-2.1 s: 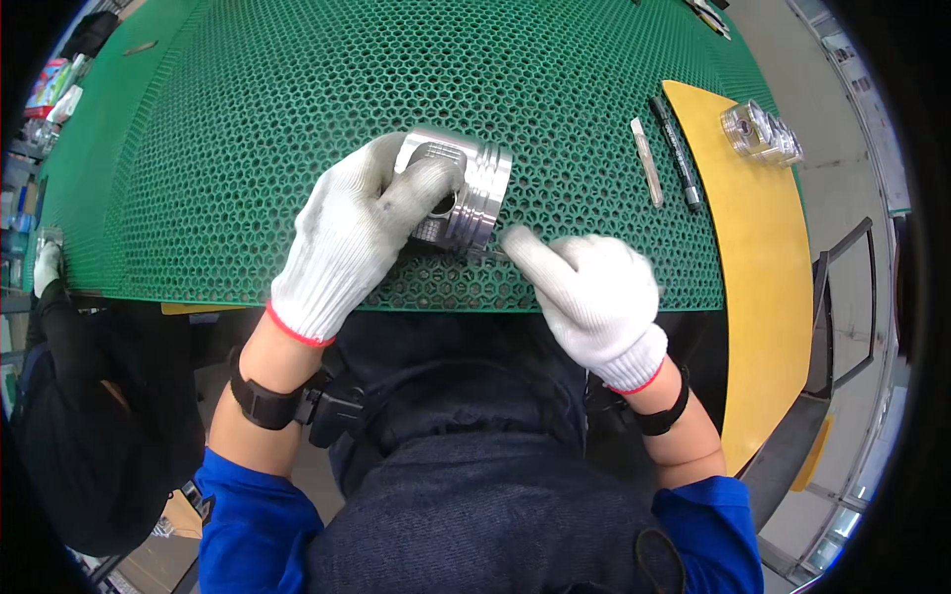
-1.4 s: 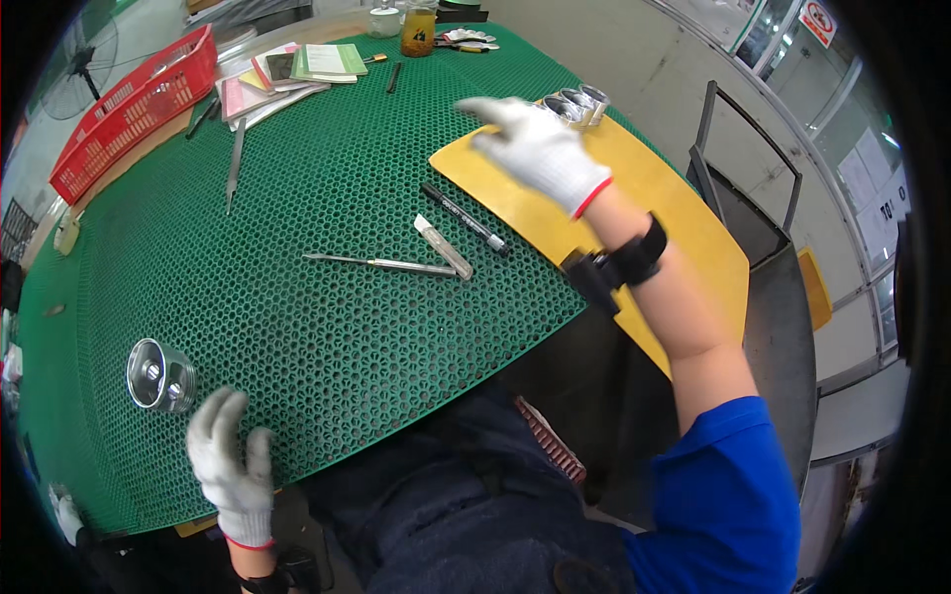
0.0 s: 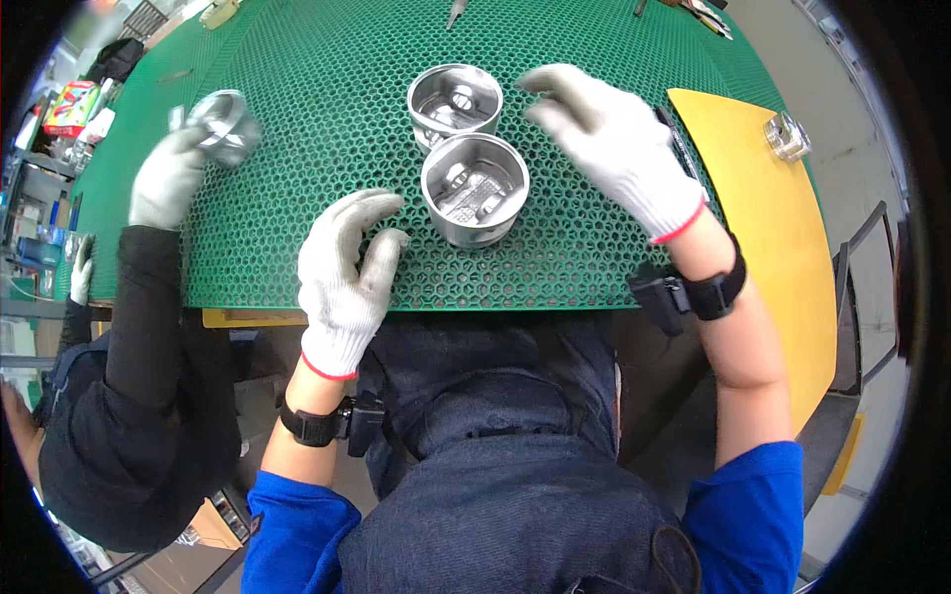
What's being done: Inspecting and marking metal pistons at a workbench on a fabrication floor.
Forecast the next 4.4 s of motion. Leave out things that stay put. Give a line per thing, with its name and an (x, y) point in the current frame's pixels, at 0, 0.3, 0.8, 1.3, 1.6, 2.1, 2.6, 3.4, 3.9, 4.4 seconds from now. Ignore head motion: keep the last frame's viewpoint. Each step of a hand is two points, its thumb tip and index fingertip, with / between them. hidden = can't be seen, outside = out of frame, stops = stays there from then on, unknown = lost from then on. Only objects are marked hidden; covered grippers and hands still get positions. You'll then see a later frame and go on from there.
silver metal piston: (475, 189) (463, 185) (402, 287) (414, 308) (418, 283) (409, 248) (401, 264) (429, 333) (453, 341) (465, 340)
thin metal file: (578, 137) (566, 129) (584, 258) (489, 281) (490, 265) (479, 273) hidden hidden hidden (649, 350)
pale utility knife: (657, 168) (657, 168) (657, 168) (657, 168) (657, 168) (657, 168) (651, 161) (663, 161) (592, 298) (592, 314)
left hand: (390, 235)/(390, 205) (469, 261)/(490, 208) (409, 335)/(393, 291) (383, 338)/(387, 297) (405, 334)/(393, 287) (406, 265)/(394, 237) (360, 254)/(364, 226) (367, 347)/(381, 271) (402, 342)/(410, 268) (492, 286)/(467, 253)
right hand: (540, 108)/(533, 89) (599, 152)/(589, 136) (608, 289)/(576, 260) (514, 307)/(487, 284) (543, 288)/(503, 258) (535, 284)/(489, 251) (659, 199)/(665, 162) (684, 191)/(675, 164) (637, 297)/(602, 271) (637, 308)/(607, 277)

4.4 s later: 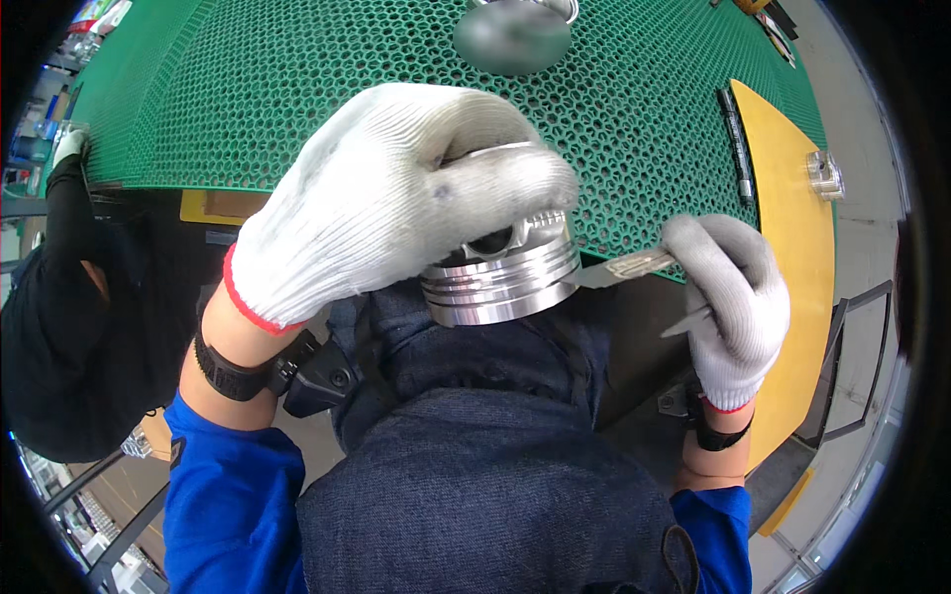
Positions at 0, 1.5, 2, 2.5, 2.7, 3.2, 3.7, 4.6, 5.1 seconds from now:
silver metal piston: (498, 252) (275, 1) hidden hidden hidden hidden hidden hidden hidden
silver metal piston: (516, 30) (433, 206) (454, 214) (483, 132) (489, 115) (329, 30) (341, 23) stops
silver metal piston: (825, 175) (825, 175) (825, 175) (825, 175) (825, 175) (825, 175) (825, 175) (811, 177) (729, 108)
silver metal piston: hidden hidden hidden hidden hidden (841, 183) (841, 183) (834, 186) (741, 41)
thin metal file: (687, 322) (568, 241) (551, 225) (538, 200) (519, 212) (693, 138) stops
pale utility knife: (632, 266) (692, 99) stops
left hand: (548, 190)/(513, 152) (432, 268)/(422, 211) (431, 270)/(433, 205) (474, 139)/(461, 107) (487, 107)/(472, 90) (326, 56)/(325, 11) (452, 167)/(474, 126) (431, 166)/(451, 141) (480, 159)/(494, 135)
right hand: (683, 272)/(669, 225) (598, 262)/(567, 226) (567, 249)/(542, 211) (594, 227)/(565, 169) (582, 229)/(553, 185) (697, 120)/(709, 56) unknown

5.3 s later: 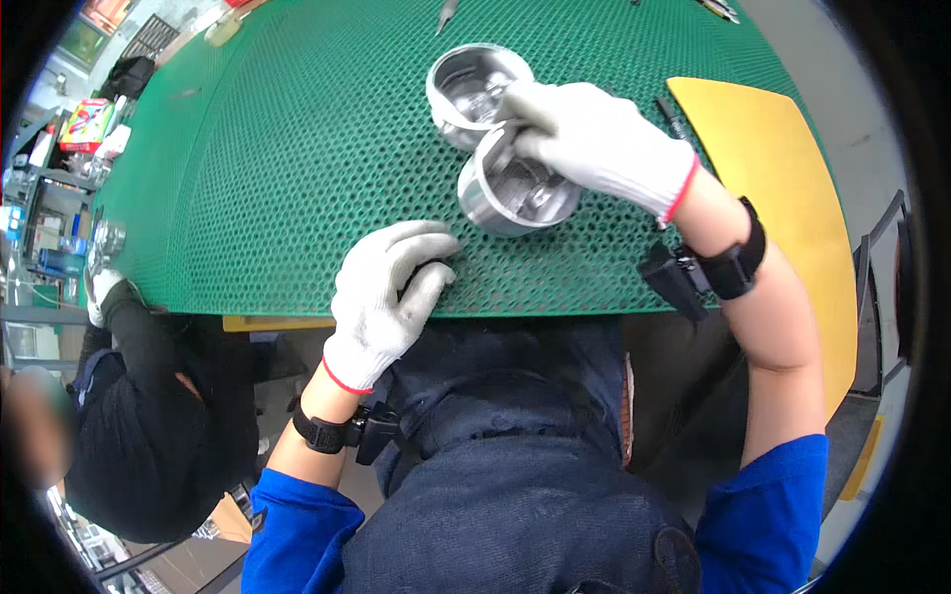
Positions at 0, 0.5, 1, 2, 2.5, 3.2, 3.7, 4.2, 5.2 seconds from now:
silver metal piston: (517, 181) (487, 188) (427, 283) (438, 293) (445, 325) (446, 271) (461, 227) (274, 163) hidden
silver metal piston: (477, 95) (446, 127) (446, 127) (446, 127) (446, 127) (446, 127) (446, 127) (446, 127) (429, 302)
thin metal file: (624, 147) (606, 103) (603, 152) (536, 305) (513, 301) (499, 282) (502, 282) (767, 380) (524, 313)
left hand: (441, 274)/(446, 251) (465, 273)/(478, 226) (432, 345)/(416, 299) (435, 346)/(412, 291) (426, 366)/(415, 309) (441, 316)/(420, 276) (439, 220)/(430, 198) (293, 174)/(277, 137) (413, 336)/(402, 299)
right hand: (519, 136)/(519, 121) (620, 144)/(609, 115) (636, 168)/(613, 144) (551, 328)/(524, 295) (532, 324)/(510, 296) (552, 304)/(516, 269) (568, 296)/(529, 274) (847, 422)/(835, 453) (563, 338)/(539, 304)

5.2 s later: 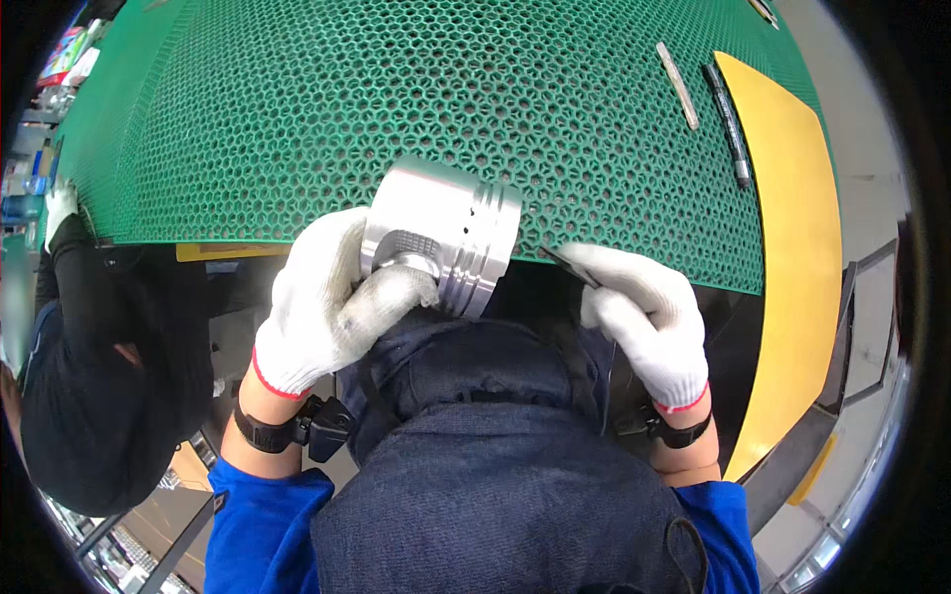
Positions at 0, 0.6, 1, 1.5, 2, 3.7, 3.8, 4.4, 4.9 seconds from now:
silver metal piston: (441, 236) (463, 190) (465, 141) (469, 190) (480, 144) (270, 59) stops
thin metal file: (572, 267) (535, 242) (582, 230) (572, 184) (544, 210) (621, 64) stops
large yellow sheet: (795, 238) (795, 238) (795, 238) (795, 238) (795, 238) (794, 267) (796, 262) (806, 182) (805, 203)
left hand: (413, 278)/(400, 229) (460, 164)/(455, 155) (428, 112)/(430, 104) (459, 216)/(449, 189) (479, 98)/(483, 118) (710, 341)/(732, 263) (732, 331)/(746, 248) (789, 114)/(768, 110) (807, 276)/(788, 234)
right hand: (599, 302)/(575, 257) (590, 268)/(558, 226) (612, 264)/(590, 225) (607, 223)/(587, 175) (602, 226)/(575, 190) (728, 455)/(722, 439) (730, 454)/(724, 438) (722, 388)/(715, 377) (736, 355)/(727, 336)

